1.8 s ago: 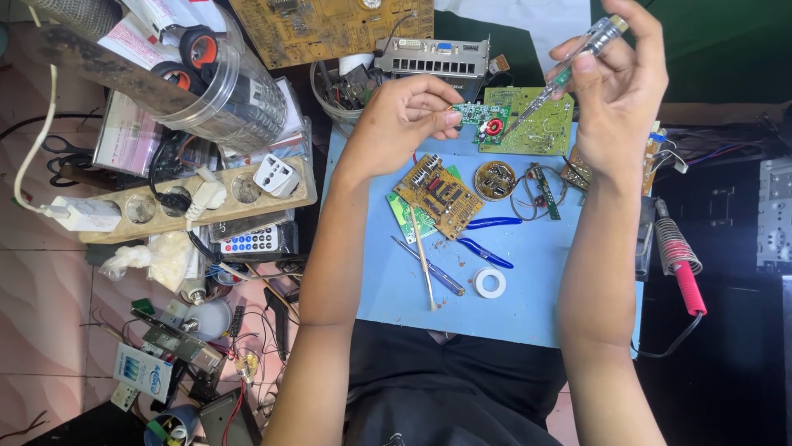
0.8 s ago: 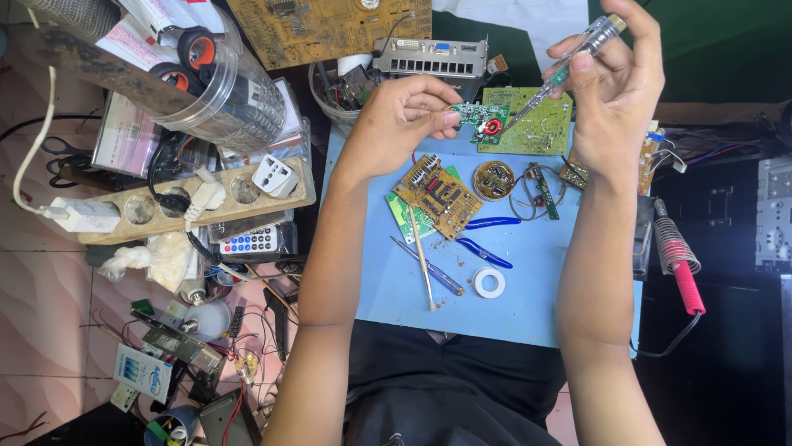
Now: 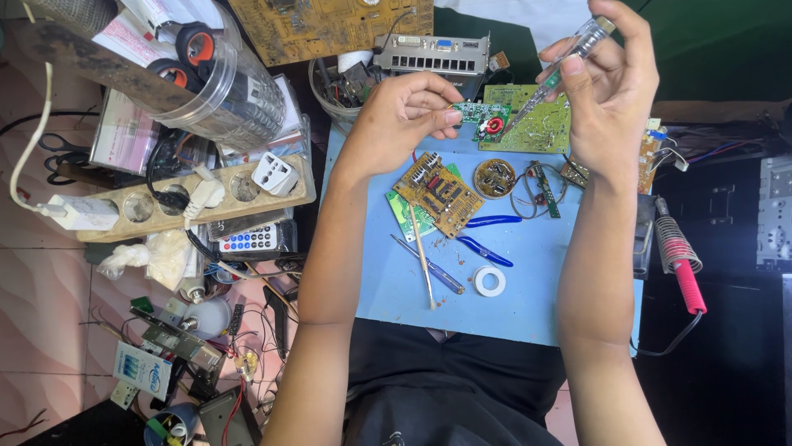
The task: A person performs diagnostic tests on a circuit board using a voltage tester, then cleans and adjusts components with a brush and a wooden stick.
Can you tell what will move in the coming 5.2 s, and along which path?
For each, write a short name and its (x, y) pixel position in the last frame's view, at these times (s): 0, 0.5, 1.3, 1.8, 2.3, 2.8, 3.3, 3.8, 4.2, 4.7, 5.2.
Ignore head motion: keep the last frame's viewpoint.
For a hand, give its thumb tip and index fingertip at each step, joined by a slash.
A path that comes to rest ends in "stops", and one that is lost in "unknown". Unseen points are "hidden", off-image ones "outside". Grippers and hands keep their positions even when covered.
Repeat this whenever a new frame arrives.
clear voltage tester screwdriver: (556, 77) (555, 78) (557, 78) (559, 75) (559, 76) (587, 75) (638, 64) (628, 62) (608, 60) (589, 65) (587, 66)
left hand: (461, 112)/(459, 106) (462, 114)/(457, 108) (463, 110)/(460, 114) (464, 110)/(461, 114) (463, 112)/(460, 115) (460, 106)/(458, 109) (468, 128)/(471, 114) (472, 161)/(460, 118) (474, 161)/(473, 111) stops
right hand: (568, 55)/(594, 10) (564, 60)/(595, 13) (567, 61)/(600, 11) (570, 57)/(605, 8) (572, 57)/(605, 10) (610, 39)/(644, 10) (678, 29)/(718, 10) (670, 31)/outside (647, 39)/outside (624, 45)/outside (621, 44)/(660, 4)

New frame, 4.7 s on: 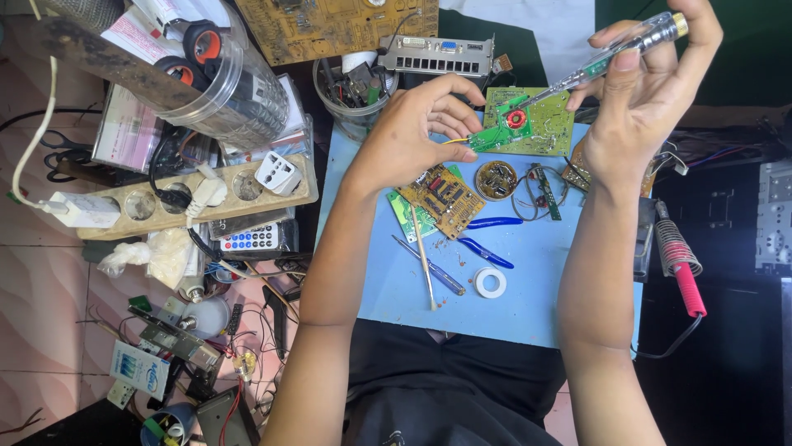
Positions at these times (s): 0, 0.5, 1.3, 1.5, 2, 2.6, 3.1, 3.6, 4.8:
clear voltage tester screwdriver: (595, 67) (593, 68) (588, 67) (586, 67) (587, 66) (584, 67) stops
left hand: (482, 160)/(481, 107) (483, 161)/(480, 108) (484, 165)/(473, 119) (483, 165)/(468, 120) stops
right hand: (631, 47)/(675, 3) (627, 46)/(666, 7) (621, 44)/(659, 6) (620, 43)/(654, 5) (620, 41)/(654, 3) (617, 42)/(651, 5) (622, 45)/(656, 6) (614, 43)/(647, 4) (611, 41)/(644, 4)

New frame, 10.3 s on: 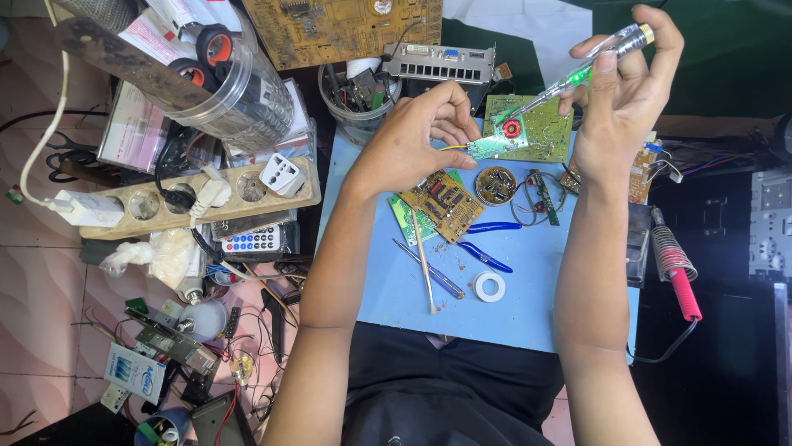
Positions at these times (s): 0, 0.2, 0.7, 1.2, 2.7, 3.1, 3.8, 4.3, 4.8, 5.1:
clear voltage tester screwdriver: (575, 76) (576, 75) (576, 77) (579, 77) (551, 87) stops
left hand: (478, 167)/(465, 128) (478, 167)/(465, 128) (477, 167)/(463, 129) (478, 165)/(480, 140) (486, 154)/(482, 130) stops
right hand: (607, 51)/(639, 15) (608, 51)/(638, 17) (608, 50)/(641, 17) (612, 51)/(643, 17) (579, 64)/(601, 22) (575, 64)/(596, 23) stops

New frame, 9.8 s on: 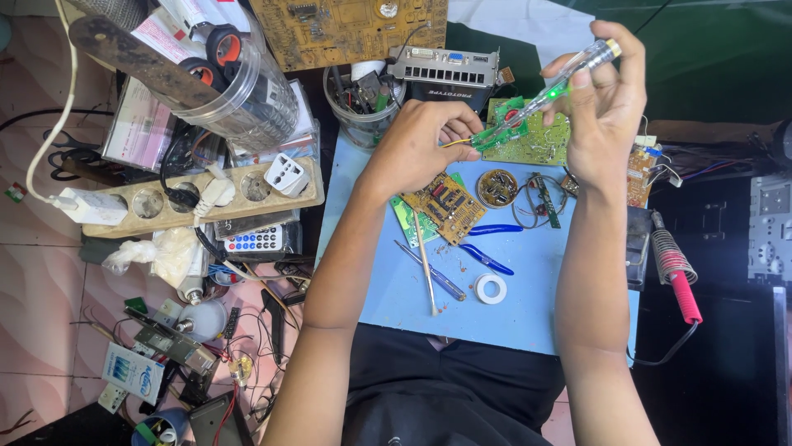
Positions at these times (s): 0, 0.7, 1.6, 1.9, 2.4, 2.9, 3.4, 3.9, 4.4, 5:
small green circuit board with red ring: (502, 128) (497, 126) (496, 148) (497, 153) (499, 155) (500, 154) (497, 153) stops
clear voltage tester screwdriver: (551, 93) (562, 90) (574, 84) (573, 85) (574, 86) (560, 90) stops
left hand: (480, 158)/(481, 135) (479, 155)/(480, 131) (482, 131)/(474, 153) (482, 132)/(467, 164) (483, 129)/(468, 162) (482, 130)/(469, 167) (482, 129)/(466, 166) (483, 128)/(468, 164) (480, 126)/(466, 162) (479, 125)/(464, 157)
right hand: (579, 69)/(595, 32) (590, 67)/(607, 25) (608, 64)/(630, 22) (604, 68)/(628, 23) (604, 69)/(628, 24) (584, 74)/(603, 31) (582, 71)/(601, 28) (576, 71)/(597, 30) (574, 73)/(599, 41) (578, 70)/(599, 35)

